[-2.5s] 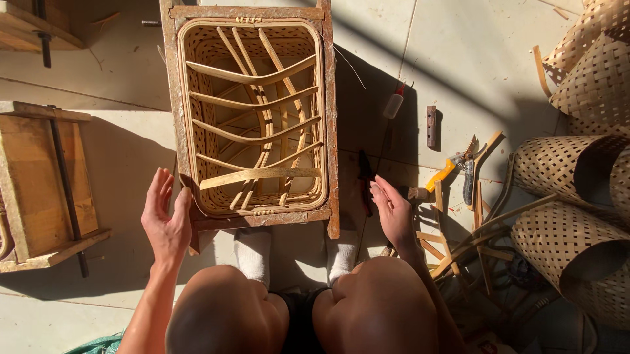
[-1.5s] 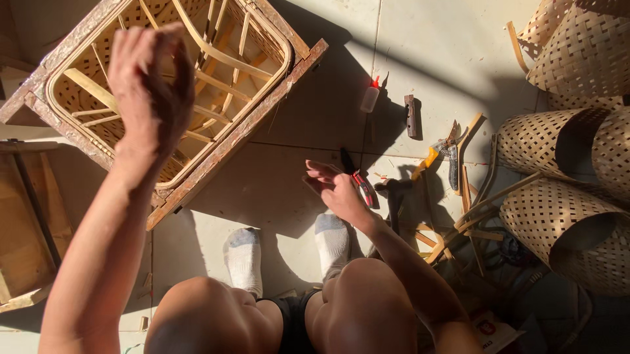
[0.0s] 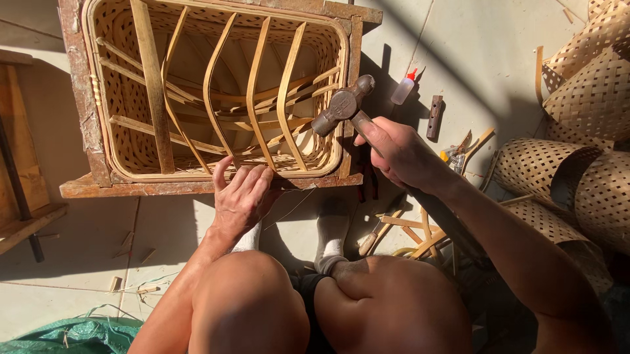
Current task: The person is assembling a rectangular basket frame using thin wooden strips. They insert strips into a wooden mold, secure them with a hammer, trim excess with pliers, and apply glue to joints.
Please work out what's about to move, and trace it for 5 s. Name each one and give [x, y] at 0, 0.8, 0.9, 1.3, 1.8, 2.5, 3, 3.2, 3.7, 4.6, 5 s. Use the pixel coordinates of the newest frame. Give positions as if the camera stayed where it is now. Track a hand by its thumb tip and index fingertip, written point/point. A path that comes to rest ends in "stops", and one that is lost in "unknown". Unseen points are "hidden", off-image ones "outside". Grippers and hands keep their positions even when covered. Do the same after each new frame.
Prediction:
wooden mold with woven basket: [217, 90] [221, 96] [221, 97] [219, 95] [228, 115] [227, 88] [227, 83] [228, 85] [208, 90] [211, 80] [217, 83]
ball-peen hammer: [356, 116] [340, 165] [350, 161] [342, 208] [372, 178] [343, 17] [354, 14] [342, 4] outside outside [61, 63]
left hand: [277, 187]/[270, 168] [279, 191]/[270, 172] [279, 191]/[269, 173] [278, 188]/[268, 172] [278, 201]/[272, 175] [134, 173]/[118, 163] [133, 165]/[125, 162] [139, 164]/[127, 161] [128, 162]/[120, 161] [132, 157]/[128, 161] [136, 163]/[128, 157]
right hand: [362, 136]/[358, 157] [355, 178]/[362, 178] [359, 182]/[364, 175] [349, 215]/[351, 193] [373, 187]/[379, 170] [348, 30]/[354, 40] [360, 28]/[365, 35] [348, 22]/[355, 35] outside outside [97, 71]/[103, 59]

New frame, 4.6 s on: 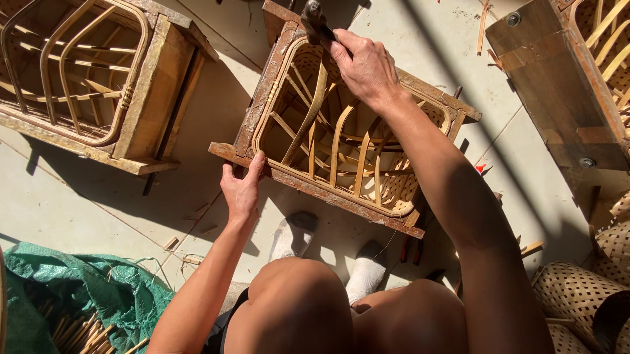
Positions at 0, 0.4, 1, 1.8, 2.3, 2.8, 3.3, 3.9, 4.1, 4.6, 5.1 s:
wooden mold with woven basket: [349, 123] [351, 126] [361, 147] [349, 161] [342, 158] [344, 163] [338, 163] [323, 133] [331, 126] [334, 125] [318, 136]
ball-peen hammer: [320, 29] [267, 79] [449, 290] [420, 316] [420, 316] [420, 316] [420, 316] [420, 316] [413, 306] [426, 317] [358, 208]
glue bottle with red cap: [478, 170] [478, 170] [478, 170] [478, 170] [473, 197] [446, 256] [473, 225] stops
left hand: [259, 154]/[249, 154] [258, 159]/[248, 151] [249, 167]/[231, 146] [342, 249]/[359, 233] [346, 252]/[359, 231] [360, 261]/[376, 239] [265, 223]/[243, 212] [261, 127]/[231, 113] [282, 81]/[253, 46] [339, 229]/[334, 209] [300, 236]/[297, 211]
right hand: [336, 41]/[331, 42] [281, 89]/[284, 81] [409, 323]/[398, 305] [434, 300]/[437, 295] [472, 196]/[475, 205] [447, 266]/[450, 250] [466, 220]/[476, 219] [441, 276]/[450, 272] [411, 304]/[418, 302] [407, 349]/[411, 341] [368, 218]/[380, 232]

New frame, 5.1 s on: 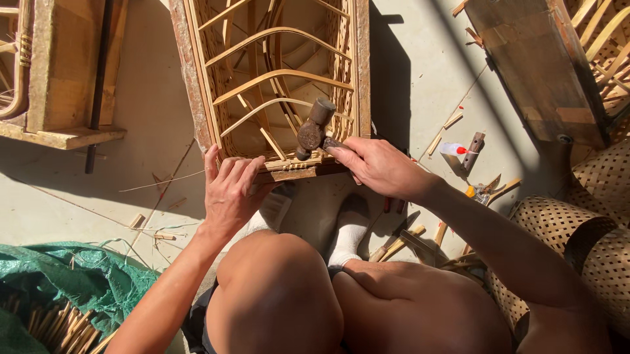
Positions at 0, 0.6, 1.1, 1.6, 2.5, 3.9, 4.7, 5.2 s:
wooden mold with woven basket: [276, 69] [283, 67] [280, 76] [270, 74] [287, 71] [290, 93] [295, 89] [299, 86]
ball-peen hammer: [325, 138] [317, 98] [313, 122] [409, 165] [381, 161] [384, 246] hidden hidden
glue bottle with red cap: [452, 149] [452, 149] [452, 149] [452, 149] [452, 149] [452, 149] outside outside
left hand: [270, 185]/[263, 157] [269, 183]/[264, 159] [269, 184]/[264, 160] [276, 180]/[293, 159] [258, 168]/[221, 132] [229, 167]/[211, 132] [230, 158]/[192, 114] [233, 158]/[199, 111]
right hand: [339, 154]/[353, 168] [323, 136]/[335, 144] [321, 145]/[335, 154] [399, 187]/[410, 179] [378, 177]/[380, 160] [440, 174]/[467, 175] [378, 16]/outside outside

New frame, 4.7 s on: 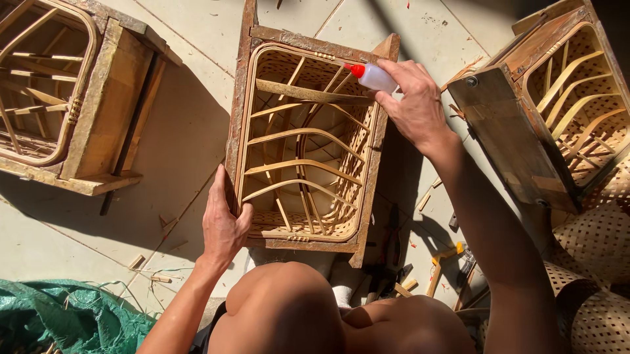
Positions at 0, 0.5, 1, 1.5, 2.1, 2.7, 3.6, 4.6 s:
wooden mold with woven basket: [307, 146] [310, 143] [308, 141] [310, 140] [313, 142] [320, 144] [316, 147] [308, 146]
glue bottle with red cap: [374, 77] [329, 56] [322, 51] [348, 57] [374, 62] [400, 73] [420, 86] [421, 125]
right hand: [378, 93]/[379, 61] [338, 71]/[335, 44] [333, 63]/[330, 44] [356, 71]/[355, 46] [379, 77]/[379, 51] [403, 84]/[406, 61] [424, 95]/[429, 75] [410, 133]/[422, 117]

